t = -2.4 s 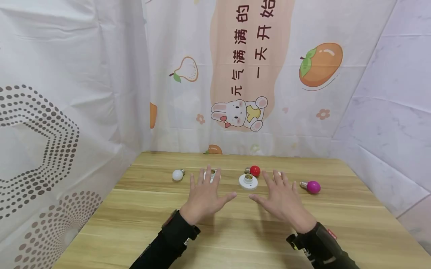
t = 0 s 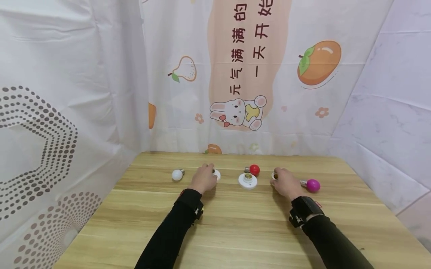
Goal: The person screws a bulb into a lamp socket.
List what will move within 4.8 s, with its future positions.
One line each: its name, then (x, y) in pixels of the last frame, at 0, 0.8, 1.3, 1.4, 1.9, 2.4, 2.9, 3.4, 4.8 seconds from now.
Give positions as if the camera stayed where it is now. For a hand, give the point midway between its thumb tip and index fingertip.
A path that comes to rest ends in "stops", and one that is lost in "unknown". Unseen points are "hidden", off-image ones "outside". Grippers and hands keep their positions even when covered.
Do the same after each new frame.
white plug-in lamp socket: (274, 176) (274, 177) (274, 177) (274, 177) (274, 177) (273, 179) (268, 184) (260, 190) (240, 184)
white light bulb: (177, 175) hidden hidden hidden (183, 174) (187, 174) (190, 176) (190, 177) (187, 180)
left hand: (218, 171) (193, 168) (186, 175) (185, 176) (184, 176) (188, 176) (192, 179) (192, 180) (241, 184)
right hand: (278, 178) (278, 179) (278, 180) (278, 180) (278, 179) (278, 181) (271, 189) (261, 191) (244, 182)

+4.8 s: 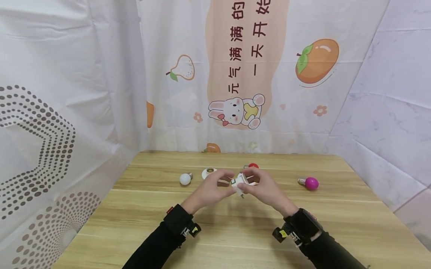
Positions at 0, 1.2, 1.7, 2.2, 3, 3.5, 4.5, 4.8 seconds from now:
white plug-in lamp socket: (238, 183) (234, 185) (234, 185) (233, 185) (232, 186) (232, 185) (229, 184) (228, 183)
purple light bulb: (310, 183) (310, 183) (310, 183) (307, 182) (300, 181) (306, 181) (290, 176) (280, 174)
right hand: (243, 181) (242, 183) (248, 179) (279, 161) (309, 177) (313, 188) (291, 177) (280, 176)

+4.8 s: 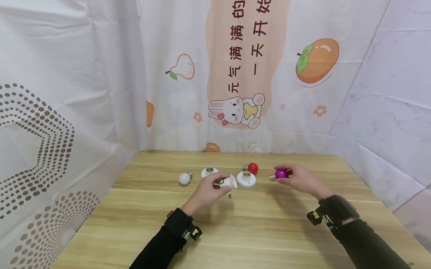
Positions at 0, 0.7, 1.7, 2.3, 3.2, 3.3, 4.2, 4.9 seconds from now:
purple light bulb: (280, 174) (260, 175) (246, 181) stops
right hand: (280, 176) (259, 178) (246, 184) (245, 182) (241, 181) stops

